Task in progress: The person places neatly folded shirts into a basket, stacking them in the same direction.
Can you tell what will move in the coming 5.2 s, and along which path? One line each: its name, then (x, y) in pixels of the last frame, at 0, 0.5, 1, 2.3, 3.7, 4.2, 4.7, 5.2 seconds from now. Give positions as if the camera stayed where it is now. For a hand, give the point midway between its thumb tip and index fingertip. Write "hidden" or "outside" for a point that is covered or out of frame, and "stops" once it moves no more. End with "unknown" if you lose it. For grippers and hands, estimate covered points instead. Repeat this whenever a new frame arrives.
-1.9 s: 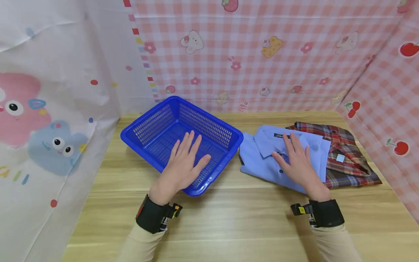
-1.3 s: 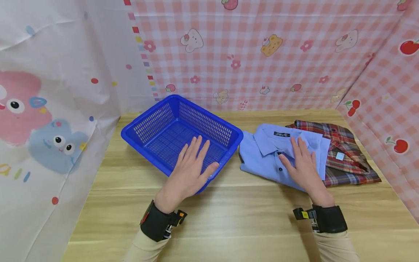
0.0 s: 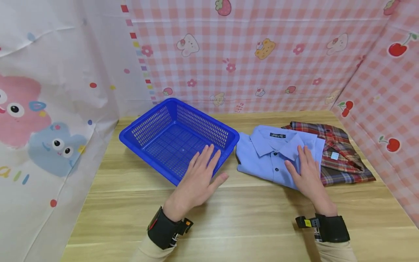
left hand: (221, 161) (226, 163) (236, 168) (242, 174) (235, 162) (234, 161) (234, 158) (236, 156)

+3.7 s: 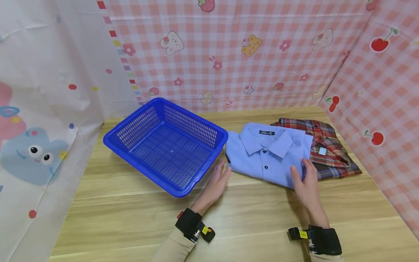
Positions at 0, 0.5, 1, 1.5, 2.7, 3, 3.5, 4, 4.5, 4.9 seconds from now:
left hand: (225, 161) (224, 160) (224, 157) (226, 155) (231, 150) (230, 150) (232, 149) (237, 149) (239, 150) (240, 151)

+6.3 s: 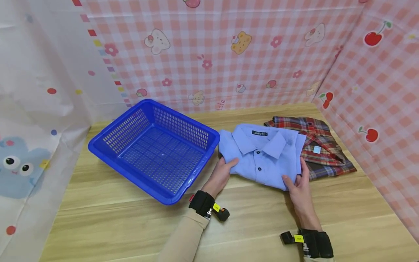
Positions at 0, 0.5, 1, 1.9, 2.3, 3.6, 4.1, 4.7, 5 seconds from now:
folded light blue shirt: (262, 154) (262, 154) (262, 153) (265, 151) (264, 150) (262, 145) (258, 143) (252, 141) (248, 139)
left hand: (235, 154) (235, 154) (235, 154) (237, 152) (237, 151) (234, 147) (229, 144) (224, 143) unknown
right hand: (287, 164) (288, 163) (288, 162) (292, 161) (292, 161) (291, 157) (288, 155) (281, 151) (278, 149)

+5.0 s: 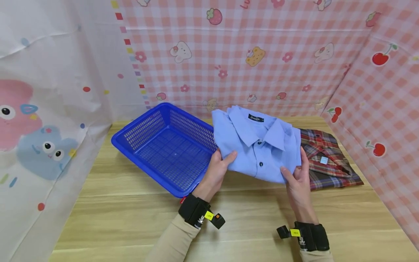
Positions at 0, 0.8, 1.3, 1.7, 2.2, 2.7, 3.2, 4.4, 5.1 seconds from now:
folded light blue shirt: (257, 143) (247, 142) (240, 140) (233, 140) (225, 140) (219, 141) (210, 141) (195, 141) (188, 141)
right hand: (286, 155) (278, 152) (271, 150) (266, 149) (258, 146) (252, 144) (245, 141) (230, 134) (222, 130)

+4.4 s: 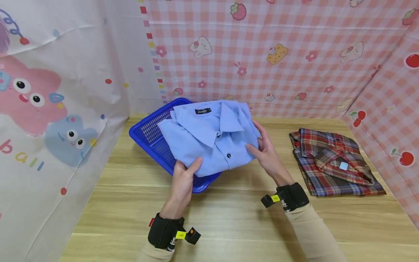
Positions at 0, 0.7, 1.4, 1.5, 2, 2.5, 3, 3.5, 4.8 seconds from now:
folded light blue shirt: (211, 138) (204, 138) (200, 138) (199, 137) (197, 137) (196, 137) (194, 142) (192, 145) (192, 149)
left hand: (196, 152) (194, 154) (193, 155) (192, 156) (192, 154) (191, 153) (188, 153) (189, 153) (178, 153)
right hand: (247, 133) (238, 129) (233, 125) (232, 125) (228, 122) (223, 122) (214, 126) (212, 129) (217, 127)

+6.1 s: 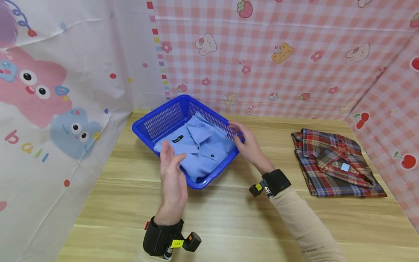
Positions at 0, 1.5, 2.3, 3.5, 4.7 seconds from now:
left hand: (175, 147) (201, 151) (218, 158) (241, 167) (256, 174)
right hand: (230, 129) (244, 139) (256, 138) (267, 139) (295, 137)

